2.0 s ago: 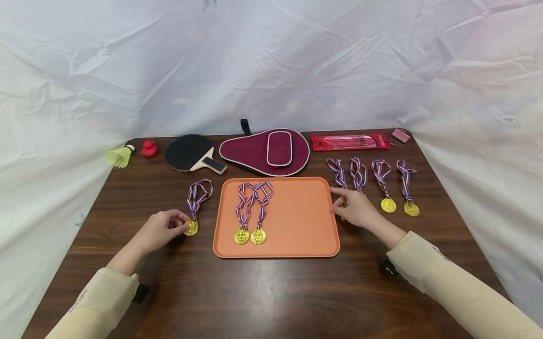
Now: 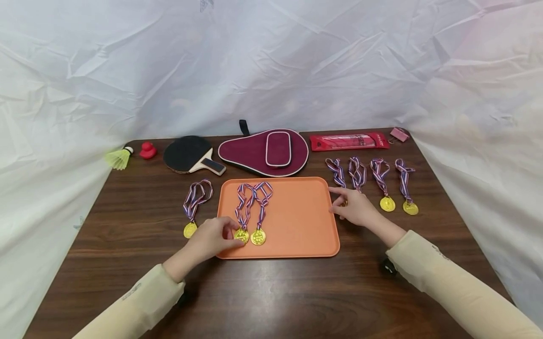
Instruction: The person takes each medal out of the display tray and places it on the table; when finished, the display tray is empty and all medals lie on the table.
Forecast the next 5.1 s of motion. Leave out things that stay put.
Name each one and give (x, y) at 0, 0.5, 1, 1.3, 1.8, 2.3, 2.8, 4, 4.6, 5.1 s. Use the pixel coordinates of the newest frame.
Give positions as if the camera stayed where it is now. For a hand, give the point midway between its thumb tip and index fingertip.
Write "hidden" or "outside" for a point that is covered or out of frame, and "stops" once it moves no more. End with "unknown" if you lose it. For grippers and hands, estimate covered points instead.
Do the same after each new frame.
gold medal with striped ribbon: (243, 218) (244, 219) (242, 218) (235, 212) (195, 191) (166, 191) (168, 210) stops
left hand: (241, 239) (239, 240) (236, 237) (227, 227) (186, 200) (159, 200) (160, 226) (164, 216) (236, 237) (252, 239)

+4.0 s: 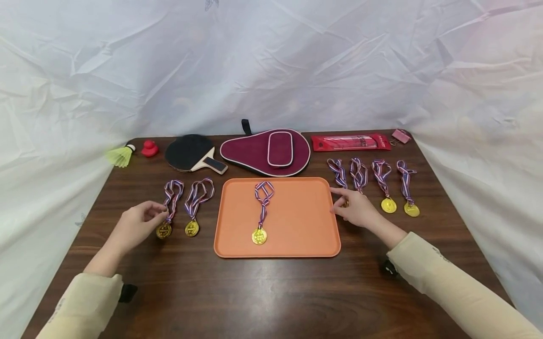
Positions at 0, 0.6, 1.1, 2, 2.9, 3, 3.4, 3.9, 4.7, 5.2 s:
gold medal with striped ribbon: (263, 214) (263, 214) (263, 214) (266, 216) (243, 200) (237, 197) (207, 182) (159, 173) (141, 198) (146, 209)
left hand: (166, 214) (237, 236) (254, 238) (256, 236) (233, 212) (227, 208) (194, 194) (147, 185) (127, 215) (129, 229)

